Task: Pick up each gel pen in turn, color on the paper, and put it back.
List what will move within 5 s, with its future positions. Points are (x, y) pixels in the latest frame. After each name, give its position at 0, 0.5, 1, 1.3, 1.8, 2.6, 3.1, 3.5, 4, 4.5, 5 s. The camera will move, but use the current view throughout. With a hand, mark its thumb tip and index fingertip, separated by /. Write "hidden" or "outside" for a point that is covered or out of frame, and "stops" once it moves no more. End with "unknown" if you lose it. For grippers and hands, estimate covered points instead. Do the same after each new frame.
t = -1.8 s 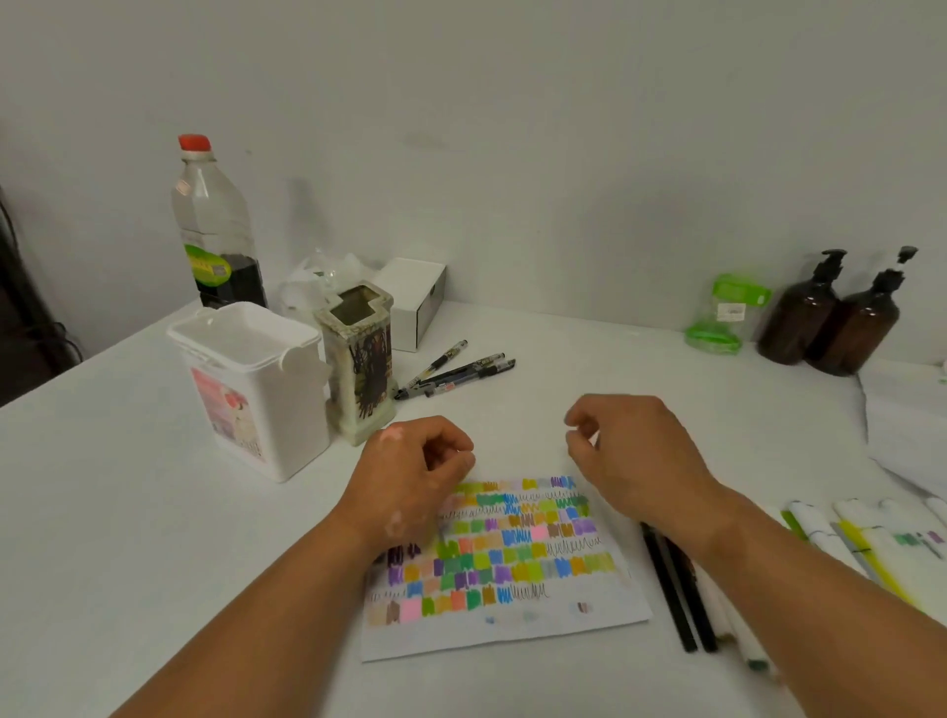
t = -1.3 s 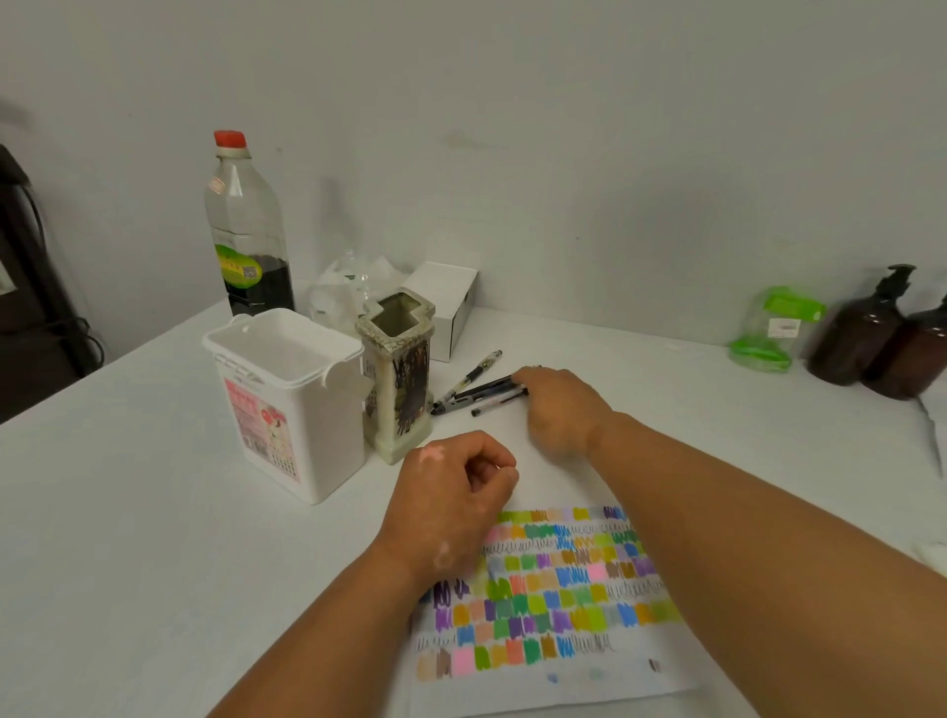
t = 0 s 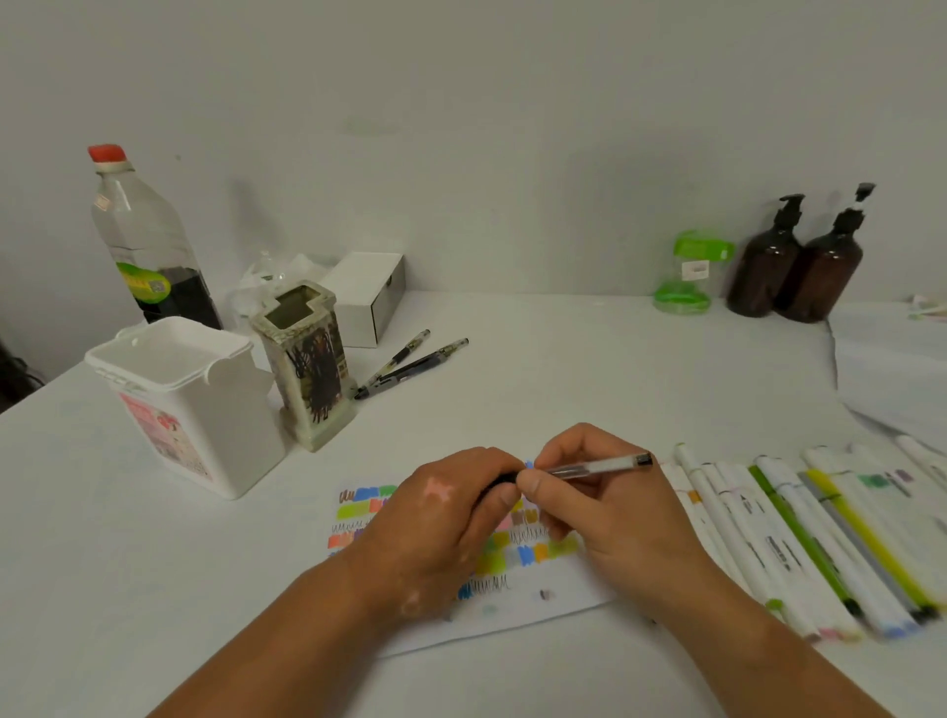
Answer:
clear gel pen with black cap: (570, 471) (577, 469) (585, 485) (547, 511) (541, 521) (563, 504) (617, 459) (622, 453) (585, 457) (548, 468) (588, 529)
left hand: (518, 480)/(533, 482) (524, 484)/(526, 491) (497, 529)/(486, 507) (483, 525)/(472, 497) (486, 527)/(473, 493) (486, 529)/(473, 488) (429, 454)/(468, 452) (483, 480)/(485, 429) (499, 498)/(498, 458) (479, 476)/(483, 443) (476, 475)/(474, 437)
right hand: (522, 476)/(537, 475) (515, 476)/(528, 484) (531, 509)/(515, 517) (500, 547)/(498, 550) (493, 547)/(492, 555) (514, 528)/(520, 538) (551, 461)/(550, 462) (566, 458)/(559, 463) (530, 461)/(527, 467) (576, 437)/(528, 459) (553, 494)/(560, 483)

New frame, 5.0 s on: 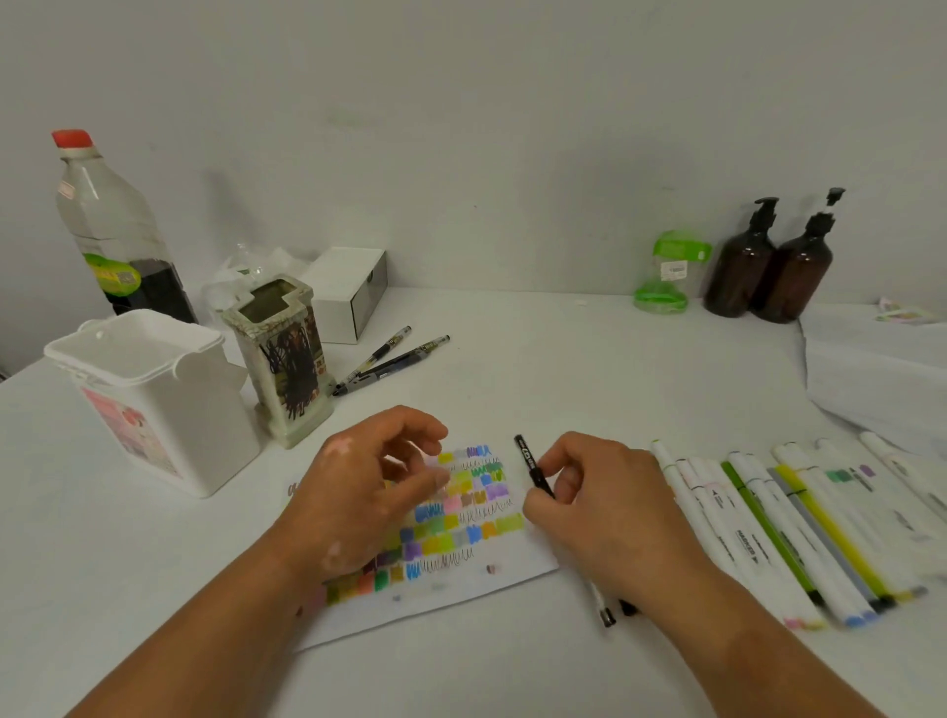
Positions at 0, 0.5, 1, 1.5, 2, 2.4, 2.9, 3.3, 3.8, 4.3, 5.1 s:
clear gel pen with black cap: (559, 524) (590, 548) stops
gray retractable gel pen: (382, 372) (382, 372) (382, 372) (398, 365) (521, 418) (509, 425) (492, 427) (499, 435) (574, 476) (546, 498) (545, 500)
left hand: (452, 472)/(451, 433) (409, 444)/(401, 447) (391, 433)/(384, 442) (390, 425)/(383, 433) (430, 447)/(453, 427) (427, 463)/(436, 436) (440, 458)/(443, 427) (439, 460)/(449, 412) (460, 523)/(447, 486) stops
right hand: (529, 491)/(536, 480) (539, 459)/(547, 454) (400, 374)/(378, 370) (411, 369)/(406, 379) (526, 415)/(527, 399) (518, 423)/(514, 405) (508, 422)/(496, 424) (510, 437)/(512, 417) (494, 506)/(502, 509) (487, 538)/(481, 546) (492, 536)/(490, 542)

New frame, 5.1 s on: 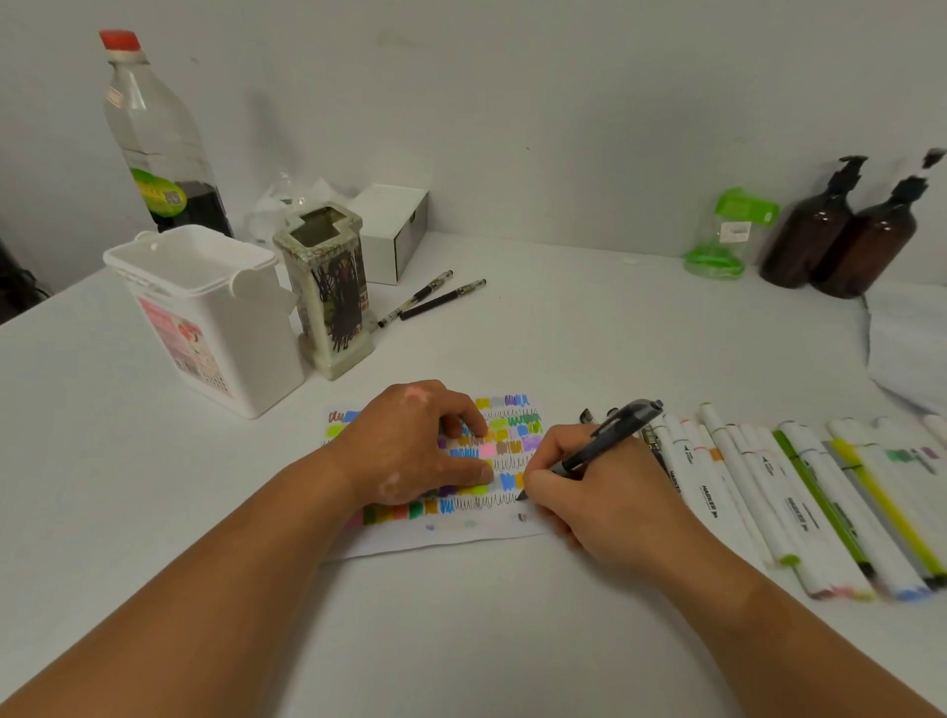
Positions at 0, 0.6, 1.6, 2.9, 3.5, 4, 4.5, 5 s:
gray retractable gel pen: (592, 450) (678, 396) (702, 384) (597, 491) stops
black gel pen with clear cap: (442, 299) (442, 299) (442, 299) (442, 299) (445, 309) (511, 287) (596, 402) (564, 415)
left hand: (497, 466)/(489, 428) (500, 466)/(490, 431) (496, 474)/(490, 435) (461, 427)/(449, 401) (465, 424)/(455, 396) (470, 434)/(460, 407) (497, 449)/(509, 411) (540, 422)/(555, 428)
right hand: (536, 479)/(535, 485) (653, 360)/(599, 380) (783, 306)/(700, 362) (524, 357)/(521, 353) (467, 308)/(445, 300) (505, 282)/(505, 286) (599, 404)/(591, 399) (547, 426)/(545, 413)

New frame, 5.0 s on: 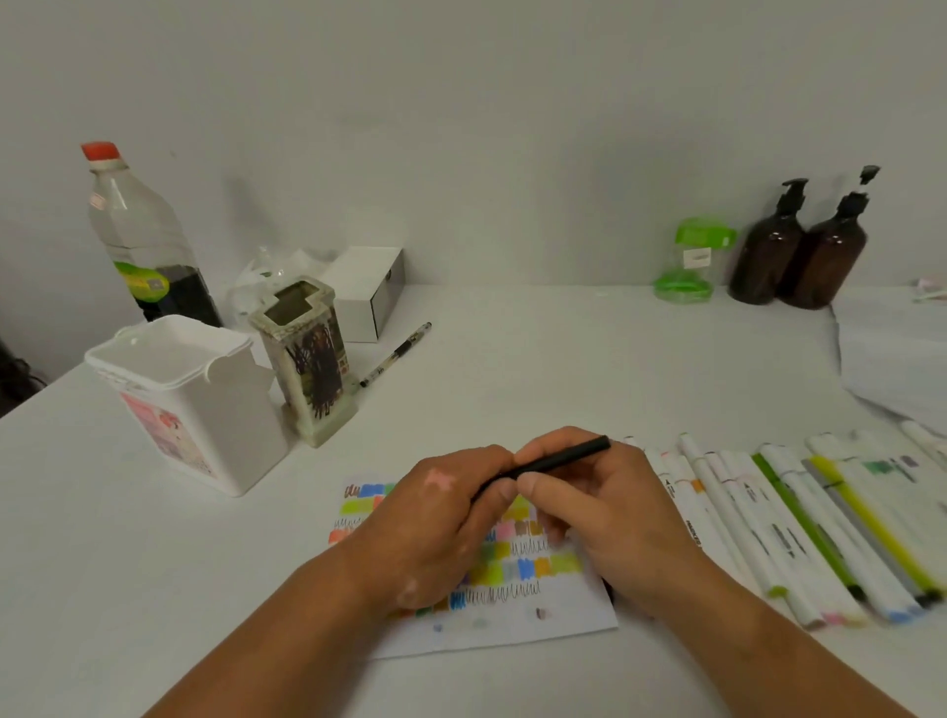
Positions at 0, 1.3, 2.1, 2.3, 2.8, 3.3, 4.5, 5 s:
black gel pen with clear cap: (540, 465) (561, 496) (568, 496) (570, 494) (632, 443) (619, 440) (560, 552) (598, 528)
left hand: (516, 476)/(533, 479) (486, 514)/(476, 474) (487, 514)/(477, 474) (487, 515)/(474, 476) (444, 454)/(469, 441) (496, 486)/(497, 428) (506, 504)/(529, 486) (459, 455)/(463, 448)
right hand: (520, 480)/(516, 469) (507, 526)/(502, 524) (517, 524)/(519, 532) (522, 523)/(524, 531) (566, 449)/(566, 455) (586, 448)/(573, 445) (512, 532)/(524, 514) (567, 491)/(577, 477)

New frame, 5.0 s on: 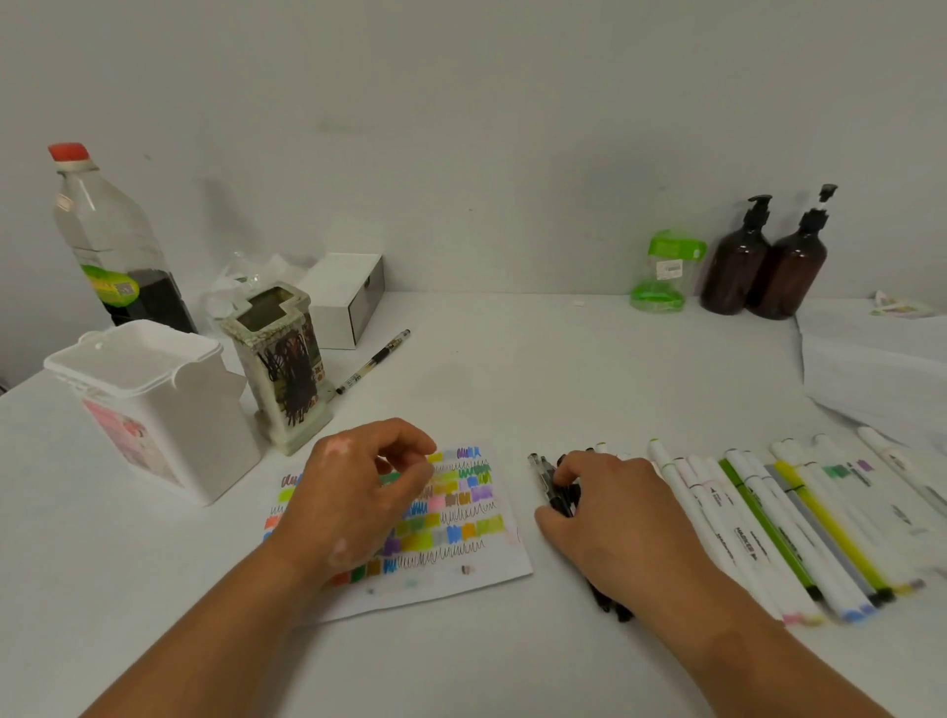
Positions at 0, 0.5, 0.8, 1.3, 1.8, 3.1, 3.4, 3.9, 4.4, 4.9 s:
black gel pen with clear cap: (570, 533) (554, 550) stops
clear gel pen with black grip and printed barrel: (374, 361) (374, 361) (374, 361) (370, 382) (534, 354) (544, 469) (545, 468) (547, 468) (583, 460) (553, 494)
left hand: (433, 461)/(437, 454) (386, 445)/(388, 440) (386, 439)/(385, 434) (385, 430)/(383, 424) (414, 451)/(415, 447) (501, 479)/(508, 497) (502, 481)/(511, 494) (510, 483)/(513, 509) (501, 516)/(488, 476) (507, 576)/(490, 502)
right hand: (540, 497)/(550, 483) (492, 434)/(503, 432) (399, 370)/(396, 370) (366, 377)/(355, 374) (545, 310)/(542, 305) (500, 471)/(497, 476) (501, 473)/(498, 483) (505, 476)/(501, 482) (555, 457)/(543, 469) (507, 517)/(508, 508)

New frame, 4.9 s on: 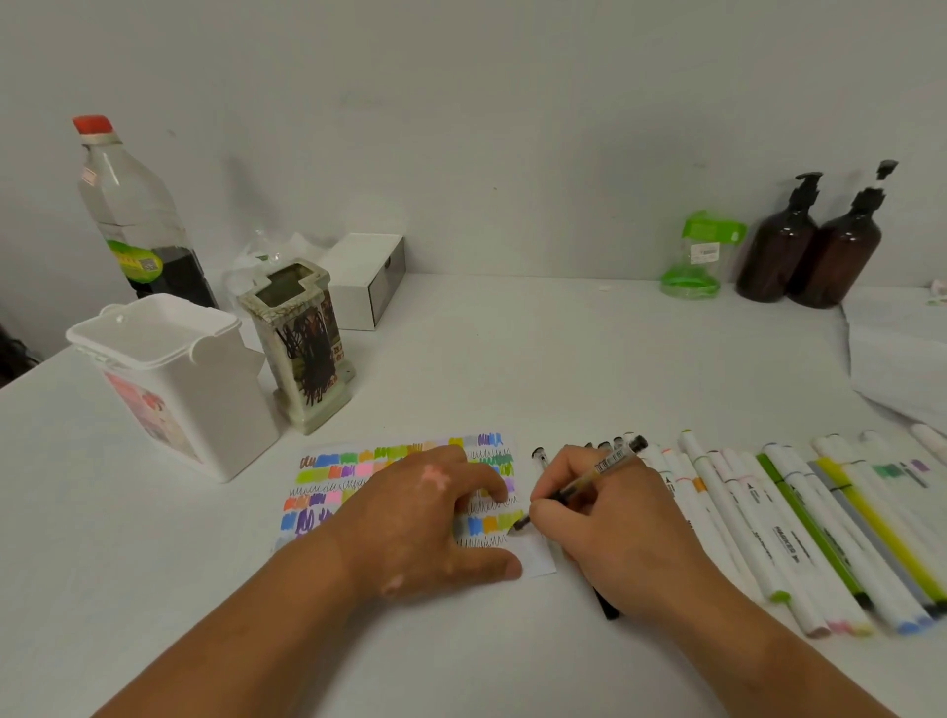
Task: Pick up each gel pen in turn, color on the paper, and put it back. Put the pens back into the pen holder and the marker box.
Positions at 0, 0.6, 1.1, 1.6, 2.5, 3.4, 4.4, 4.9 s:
clear gel pen with black grip and printed barrel: (579, 484) (585, 486) (649, 438) (632, 434) (579, 456) (565, 513) (570, 545) (570, 545)
left hand: (529, 566)/(511, 489) (529, 568)/(511, 488) (469, 470)/(464, 451) (484, 465)/(484, 431) (514, 496)/(509, 458) (491, 520)/(469, 462) (335, 305)/(277, 285) (349, 298)/(304, 258)
right hand: (530, 505)/(531, 496) (540, 506)/(546, 516) (589, 446)/(594, 456) (594, 438)/(594, 443) (552, 459)/(552, 461) (545, 519)/(557, 491) (561, 484)/(574, 508) (584, 491)/(591, 515)

